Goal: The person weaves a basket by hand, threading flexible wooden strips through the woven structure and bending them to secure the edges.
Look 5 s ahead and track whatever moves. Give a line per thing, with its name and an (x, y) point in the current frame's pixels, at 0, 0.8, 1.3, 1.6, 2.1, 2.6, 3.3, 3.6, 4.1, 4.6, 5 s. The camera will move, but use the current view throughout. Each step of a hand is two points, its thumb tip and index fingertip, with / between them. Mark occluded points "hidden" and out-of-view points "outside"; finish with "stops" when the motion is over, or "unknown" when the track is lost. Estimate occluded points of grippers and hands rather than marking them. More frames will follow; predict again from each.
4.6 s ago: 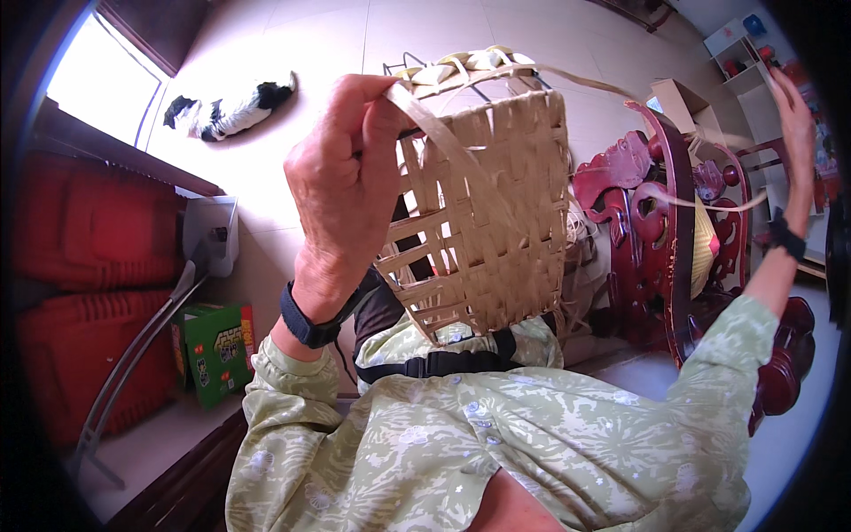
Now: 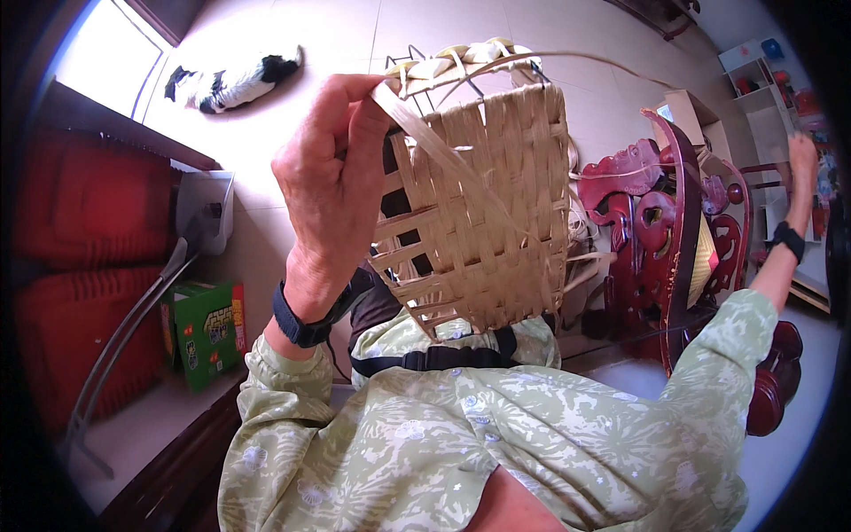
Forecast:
woven basket: (472, 202) (458, 202) (495, 203) (476, 202) (478, 209) (474, 219) (453, 233) (459, 218) (456, 225) (452, 191) (441, 189)
long tan weaving strip: (449, 157) (429, 160) (500, 190) (452, 164) (466, 161) (424, 101) (393, 114) (457, 112) (407, 117) (415, 186) (405, 196)
left hand: (374, 95)/(378, 89) (356, 112)/(363, 97) (435, 116)/(437, 103) (384, 108)/(387, 95) (409, 93)/(413, 75) (427, 106)/(421, 97) (392, 134)/(395, 134) (399, 137)/(407, 137) (400, 135)/(404, 145) (400, 130)/(410, 130) (386, 117)/(380, 127)

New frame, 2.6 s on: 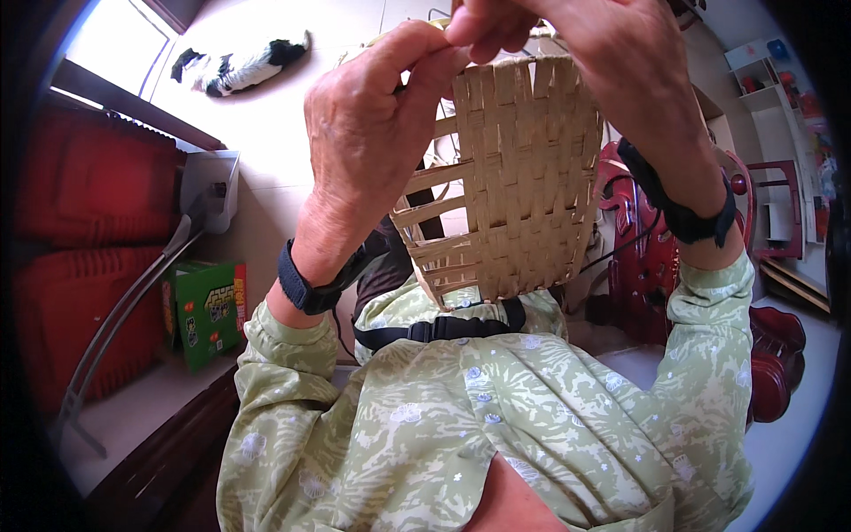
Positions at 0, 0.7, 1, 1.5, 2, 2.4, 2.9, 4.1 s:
woven basket: (499, 173) (476, 187) (482, 173) (479, 179) (476, 146) (464, 148) (493, 79) (522, 135)
long tan weaving strip: (459, 47) (426, 57) (490, 59) (441, 59) (441, 134) (427, 150) (442, 125) (458, 206)
left hand: (459, 58)/(453, 49) (421, 83)/(423, 86) (428, 87)/(434, 91) (429, 84)/(431, 97) (429, 80)/(437, 85) (415, 71)/(407, 83) (373, 38)/(376, 71) (411, 188)/(431, 206)
right hand: outside/(457, 2) (427, 33)/(427, 62) (561, 18)/(530, 80) (453, 11)/(446, 76) (444, 199)/(450, 228) (437, 204)/(433, 201) (489, 181)/(489, 160) (491, 222)/(498, 222)

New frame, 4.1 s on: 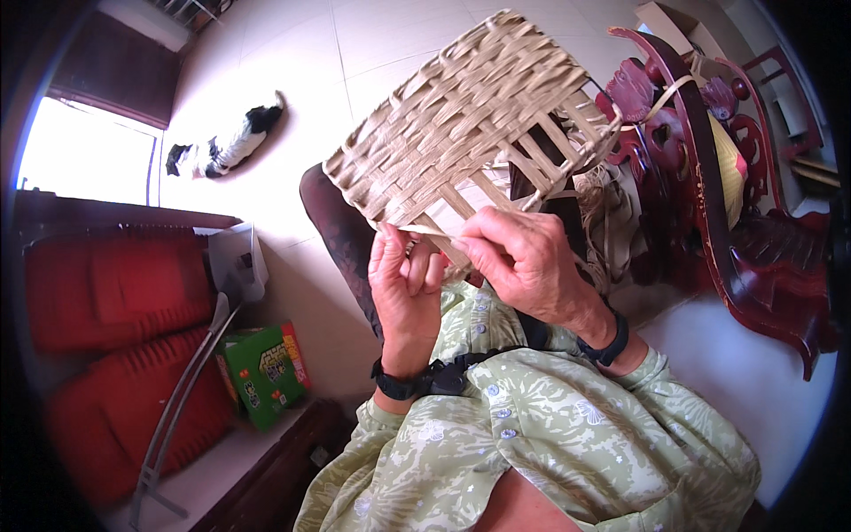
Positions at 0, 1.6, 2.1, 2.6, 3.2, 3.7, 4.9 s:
woven basket: (472, 133) (484, 186) (486, 184) (478, 180) (488, 178) (490, 179) (501, 183)
long tan weaving strip: (428, 233) (446, 241) (449, 232) (433, 230) (433, 232) (454, 244) (451, 235)
left hand: (381, 228)/(405, 240) (418, 236)/(446, 244) (419, 241)/(447, 239) (414, 233)/(441, 232) (424, 237)/(437, 223) (428, 238)/(434, 227) (403, 235)/(403, 239)
right hand: (463, 239)/(470, 236) (472, 241)/(471, 233) (478, 230)/(474, 221) (452, 234)/(448, 226) (458, 257)/(441, 229) (452, 254)/(444, 233) (488, 244)/(479, 232)

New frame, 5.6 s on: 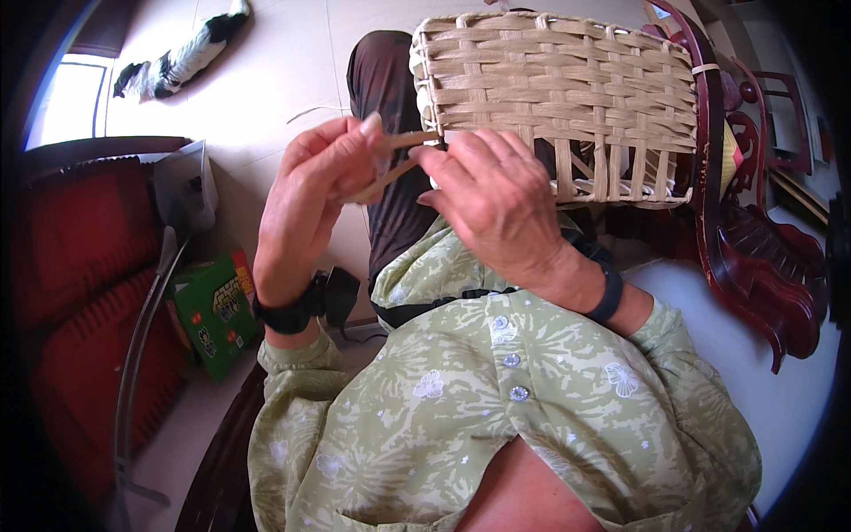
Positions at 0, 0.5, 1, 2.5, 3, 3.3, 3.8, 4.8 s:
woven basket: (556, 106) (580, 107) (580, 107) (611, 80) (516, 36) (505, 73) (504, 88) (519, 68)
long tan weaving strip: (396, 144) (356, 131) (277, 136) (440, 239) (550, 235) (533, 222) (496, 251) (562, 215)
left hand: (371, 121)/(375, 154) (340, 185)/(359, 153) (171, 249)/(211, 277) outside (385, 27)/(402, 22) (389, 99)/(403, 88) (390, 130)/(400, 118) (506, 182)/(513, 162)
right hand: (438, 178)/(439, 163) (314, 268)/(333, 256) (393, 238)/(378, 159) (451, 427)/(442, 409) (565, 419)/(557, 402) (589, 246)/(573, 259) (514, 197)/(537, 194) (576, 253)/(581, 255)

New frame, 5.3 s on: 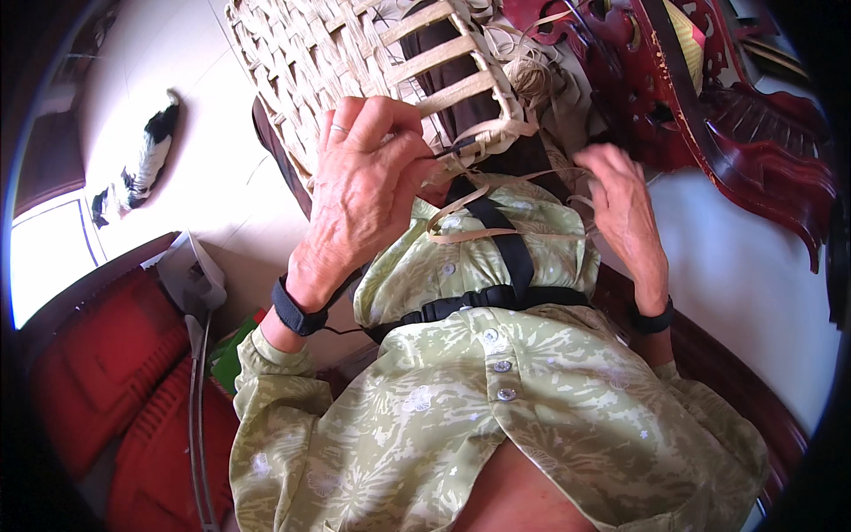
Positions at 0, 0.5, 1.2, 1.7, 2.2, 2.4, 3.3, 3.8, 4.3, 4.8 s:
woven basket: (372, 69) (372, 44) (371, 34) (369, 30) (369, 29) (363, 33) (362, 33) (367, 38) (373, 39) (366, 44)
long tan weaving strip: (512, 184) (453, 200) (473, 212) (515, 157) (433, 134) (480, 163) (503, 147) (449, 160) (510, 174) (464, 151)
left hand: (426, 167)/(422, 157) (404, 106)/(396, 100) (400, 96)/(391, 93) (403, 105)/(396, 100) (399, 100)/(392, 96) (404, 109)/(394, 104) (402, 112)/(396, 109) (411, 108)/(401, 103) (415, 108)/(406, 103) (407, 115)/(399, 110)
right hand: (594, 183)/(584, 168) (475, 142)/(490, 144) (467, 147)/(482, 143) (588, 203)/(593, 207) (448, 147)/(468, 143) (525, 171)/(535, 171) (564, 186)/(569, 186) (479, 131)/(492, 126) (602, 206)/(607, 202) (492, 162)/(505, 163)

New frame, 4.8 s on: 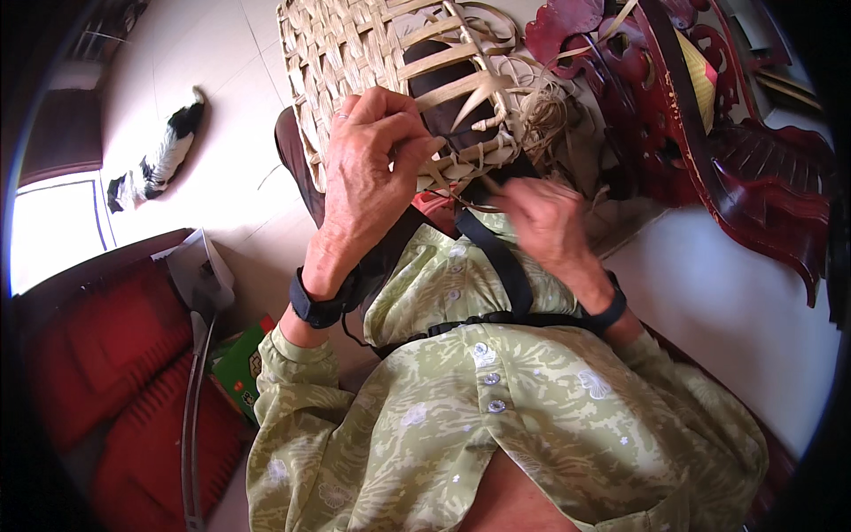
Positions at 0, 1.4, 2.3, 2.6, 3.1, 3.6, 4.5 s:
long tan weaving strip: (479, 186) (452, 164) (465, 192) (452, 172) (522, 212) (447, 199) (490, 208)
right hand: (504, 197)/(517, 199) (470, 173)/(490, 176) (495, 184)/(508, 191) (468, 178)/(483, 182) (624, 225)/(624, 222) (464, 214)/(486, 215) (528, 194)/(541, 198)

